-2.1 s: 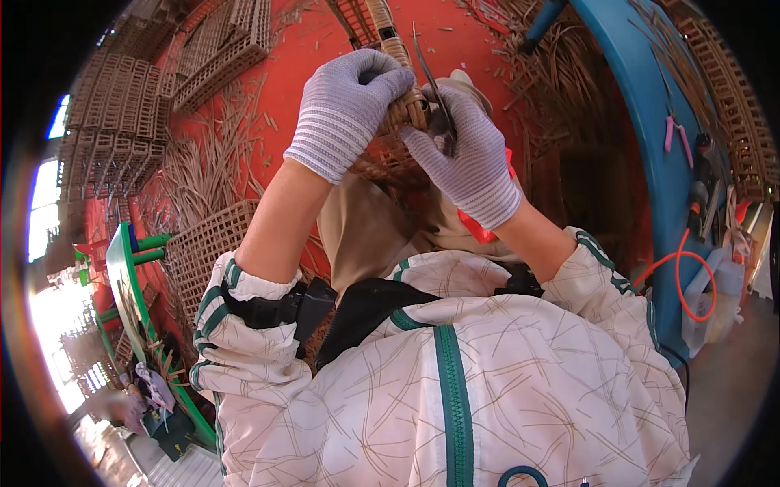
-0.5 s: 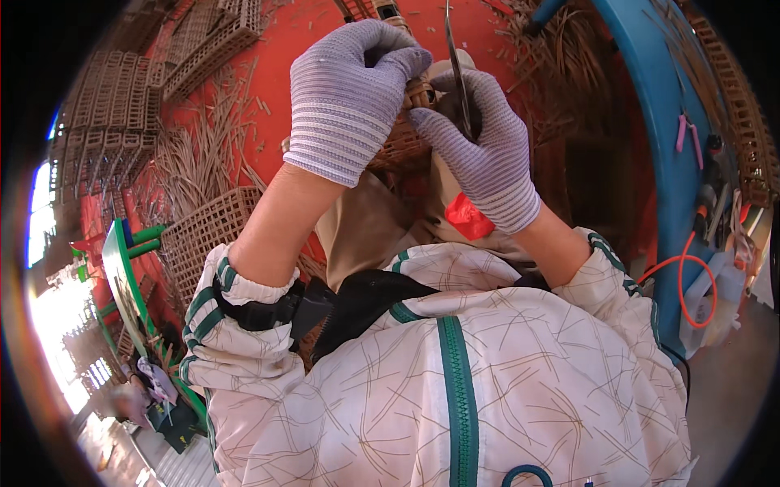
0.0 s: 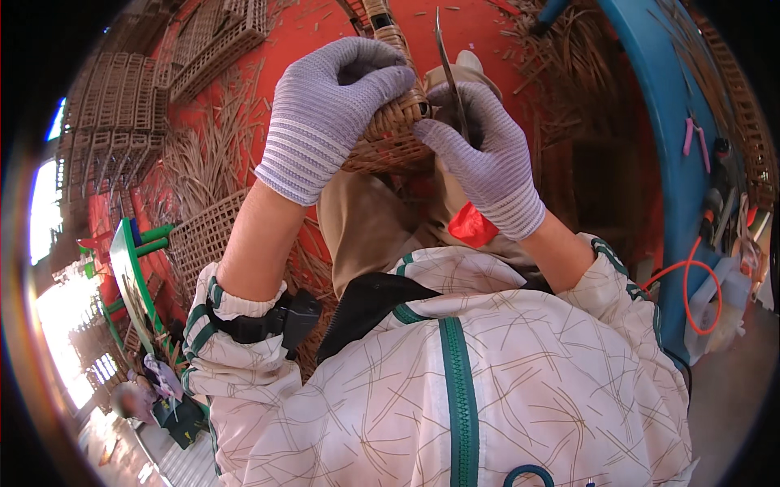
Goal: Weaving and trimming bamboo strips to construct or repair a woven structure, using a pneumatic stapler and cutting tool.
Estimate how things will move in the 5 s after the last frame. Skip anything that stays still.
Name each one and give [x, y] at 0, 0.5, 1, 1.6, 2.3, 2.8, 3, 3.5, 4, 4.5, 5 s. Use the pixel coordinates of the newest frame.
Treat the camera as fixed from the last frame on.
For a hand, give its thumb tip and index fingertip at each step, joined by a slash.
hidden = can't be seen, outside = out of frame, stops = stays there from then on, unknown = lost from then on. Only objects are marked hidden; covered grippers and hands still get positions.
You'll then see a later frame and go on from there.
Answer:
woven wicker frame panel: [390, 49] [389, 33] [387, 35] [386, 27] [401, 73] [412, 5] outside [413, 32] [384, 23] [363, 12] [374, 21]
metal weaving blade with red ribbon: [456, 95] [422, 106] [452, 92] [459, 80] [643, 129] [678, 137] [683, 127] [689, 147] stops
gray pneumatic stapler: [720, 183] [720, 183] [720, 183] [720, 183] [720, 183] [720, 183] [720, 183] [725, 173] [760, 178] [752, 128] [663, 156]
left hand: [403, 68]/[396, 60] [411, 70]/[401, 67] [412, 65]/[402, 61] [418, 61]/[406, 57] [430, 104]/[383, 73] [382, 114]/[352, 114] [376, 114]/[347, 115] [409, 84]/[390, 79] [411, 107]/[407, 60] [411, 94]/[404, 72] [429, 89]/[427, 65]
right hand: [416, 133]/[434, 102] [416, 129]/[432, 95] [419, 123]/[434, 96] [423, 113]/[437, 98] [627, 127]/[620, 120] [670, 135]/[676, 131] [682, 125]/[685, 125] [717, 179]/[730, 180] unknown

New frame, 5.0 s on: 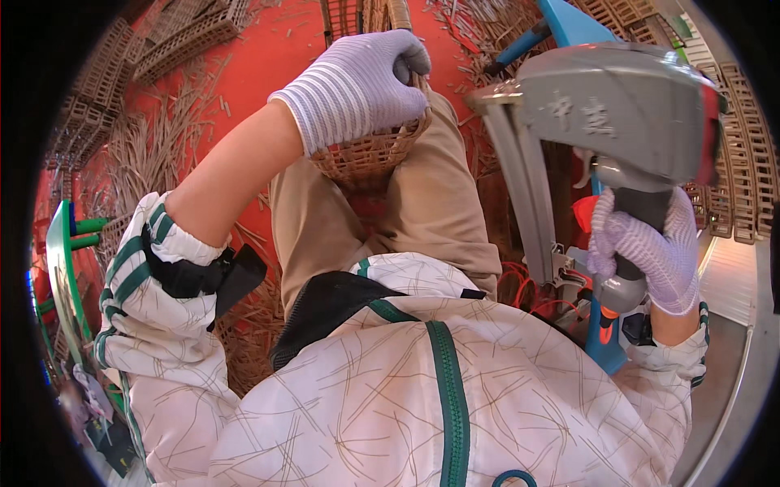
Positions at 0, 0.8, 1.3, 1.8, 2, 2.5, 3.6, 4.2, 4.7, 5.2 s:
woven wicker frame panel: [380, 24] [356, 22] [352, 21] [396, 1] [348, 17] [366, 21] [405, 28] [430, 30] [416, 39] [419, 31]
gray pneumatic stapler: [609, 146] [538, 120] [529, 120] [586, 118] [539, 105] [553, 111] [646, 220] stops
left hand: [410, 93]/[411, 72] [381, 74]/[391, 60] [386, 63]/[398, 57] [430, 48]/[445, 45] [382, 57]/[400, 53] [408, 100]/[407, 57] [377, 61]/[374, 48] [378, 106]/[378, 62] [371, 81]/[383, 52] [378, 102]/[387, 54]
right hand: [603, 222]/[600, 207] [548, 189]/[553, 189] [539, 179]/[535, 179] [576, 162]/[567, 172] [544, 146]/[527, 155] [558, 143]/[545, 163] [632, 225]/[644, 233] [622, 159]/[627, 164] [624, 155]/[627, 159] [618, 158]/[622, 158]

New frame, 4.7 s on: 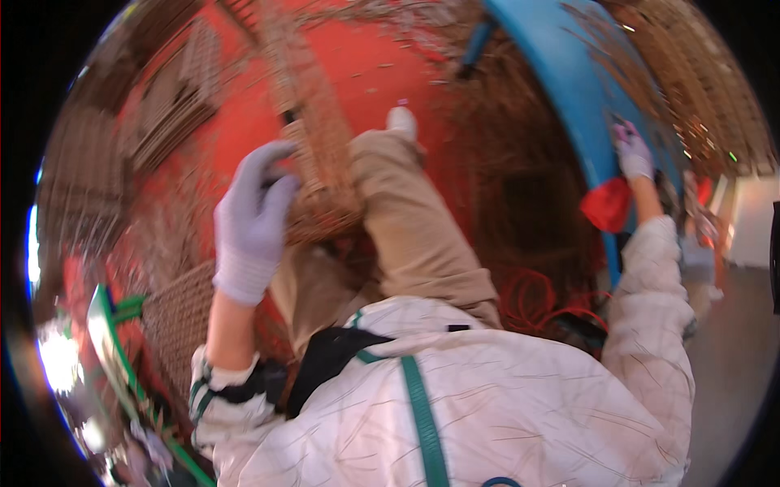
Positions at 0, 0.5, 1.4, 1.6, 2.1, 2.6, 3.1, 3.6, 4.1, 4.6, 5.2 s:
woven wicker frame panel: [311, 122] [306, 115] [277, 125] [270, 132] stops
metal weaving blade with red ribbon: [617, 146] [613, 131] [332, 241] [287, 263] [249, 297] [304, 278] [323, 277] [324, 280] [313, 259] [354, 244] [416, 256]
left hand: [285, 183]/[286, 150] [297, 201]/[285, 156] [330, 207]/[299, 198] [324, 206]/[299, 196] [339, 199]/[310, 202] [340, 194]/[311, 193] [335, 197]/[308, 187] [327, 193]/[308, 183] [327, 194]/[306, 184] [329, 194]/[305, 183] [330, 199]/[312, 179]
right hand: [617, 128]/[623, 130] [612, 133]/[617, 131] [429, 228]/[414, 191] [418, 236]/[405, 196] [424, 232]/[414, 190] [412, 249]/[412, 211] [395, 266]/[398, 224] [417, 245]/[411, 202] [416, 220]/[405, 182] [410, 242]/[404, 203] [461, 262]/[447, 226]

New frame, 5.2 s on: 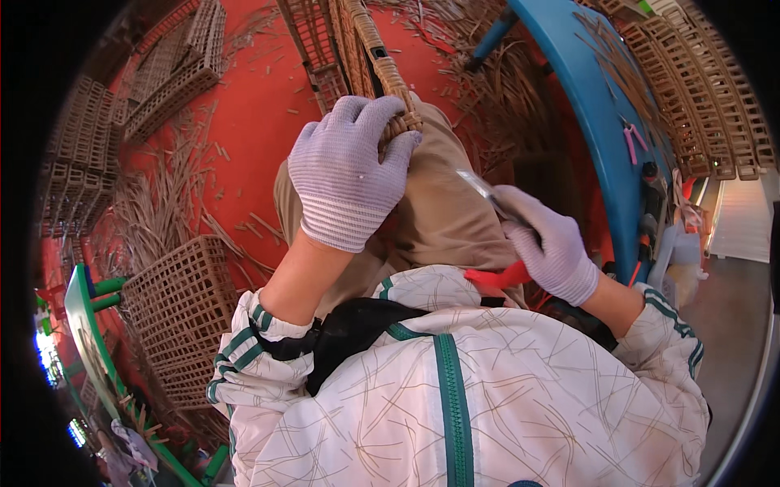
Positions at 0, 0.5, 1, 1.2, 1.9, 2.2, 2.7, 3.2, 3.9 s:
woven wicker frame panel: [366, 61] [383, 56] [369, 60] [373, 62] [372, 63] [375, 60] [363, 67] [359, 74] [403, 51]
metal weaving blade with red ribbon: [494, 198] [604, 139] [626, 148] stops
left hand: [412, 135]/[399, 110] [385, 142]/[388, 120] [396, 144]/[379, 117] [397, 142]/[383, 113] [403, 137]/[397, 115] [407, 138]/[398, 112] [413, 147]/[380, 124] [410, 143]/[376, 135] [388, 126]/[384, 104]
right hand: [518, 215]/[509, 180] [602, 144]/[603, 140] [506, 99]/[500, 82] [421, 136]/[416, 107] [416, 132]/[418, 108] [418, 112]/[405, 85] [398, 107]/[394, 101] [391, 104]/[391, 96] [573, 157]/[574, 153]

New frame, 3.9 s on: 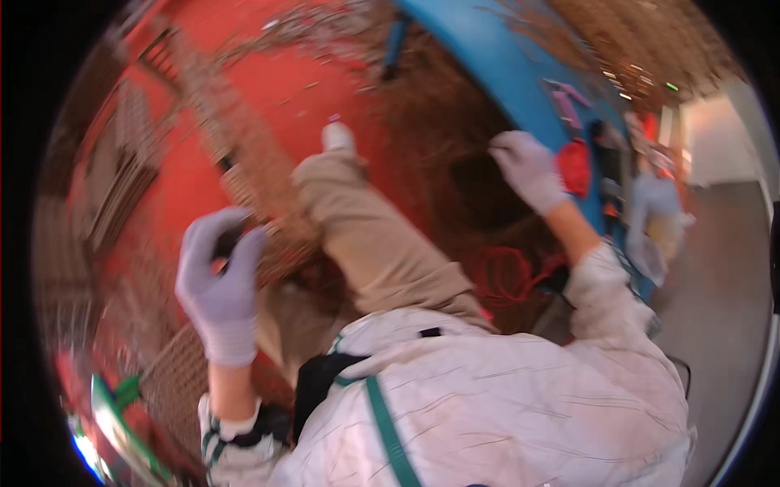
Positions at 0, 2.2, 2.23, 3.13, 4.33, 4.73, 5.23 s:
woven wicker frame panel: [244, 152] [254, 138] [254, 141] [263, 148] [232, 161] [220, 174] [208, 183]
pink-handled snips: [564, 97] [564, 97] [564, 97] [564, 97] [564, 98] [410, 99] [271, 242]
left hand: [259, 233]/[246, 216] [238, 258]/[229, 261] [238, 259]/[229, 262] [262, 238]/[260, 227] [258, 247]/[253, 238] [262, 238]/[250, 232] [257, 241]/[247, 233]
right hand: [498, 152]/[499, 147] [529, 133]/[533, 130] [545, 132]/[549, 129] [566, 112]/[571, 109] [556, 94]/[568, 92] [426, 71]/[401, 75] [324, 244]/[279, 204]

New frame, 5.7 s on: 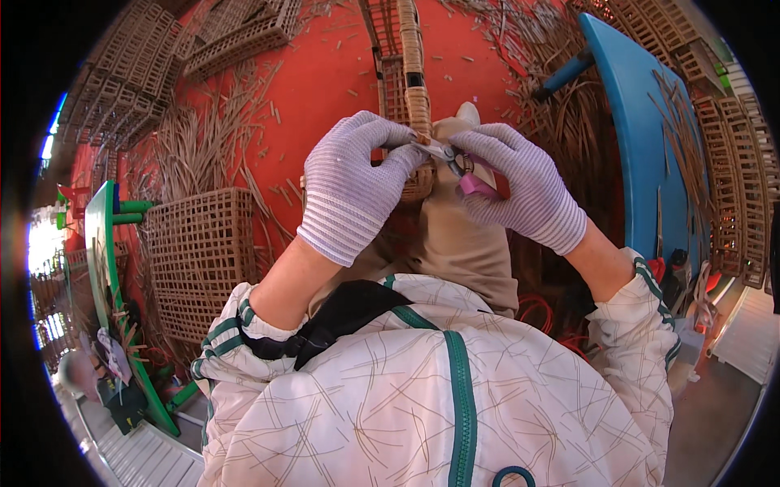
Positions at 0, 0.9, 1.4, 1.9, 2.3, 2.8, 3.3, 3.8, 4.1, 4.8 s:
woven wicker frame panel: [405, 75] [438, 64] [431, 81] [389, 75] [388, 73] [384, 73] [377, 70] stops
metal weaving blade with red ribbon: [659, 225] [662, 231] [664, 235] [520, 142] [467, 175] [462, 179] [457, 172] [450, 189] [447, 186] [438, 181]
pink-handled snips: [463, 168] [666, 182] [678, 215] stops
left hand: [415, 154]/[409, 141] [368, 153]/[369, 149] [399, 156]/[403, 144] [398, 173]/[403, 161] [392, 183]/[414, 165] [397, 187]/[419, 164] [398, 186]/[416, 164] [406, 183]/[425, 164] [408, 174]/[419, 161] [409, 160]/[407, 152]
right hand: [465, 192]/[460, 142] [654, 180]/[668, 179] [660, 238]/[663, 239] [557, 189]/[539, 148] [537, 223]/[497, 177] [531, 245]/[500, 186] [531, 247]/[505, 190] [484, 267]/[479, 205] [488, 258]/[470, 193] [467, 236]/[459, 182]

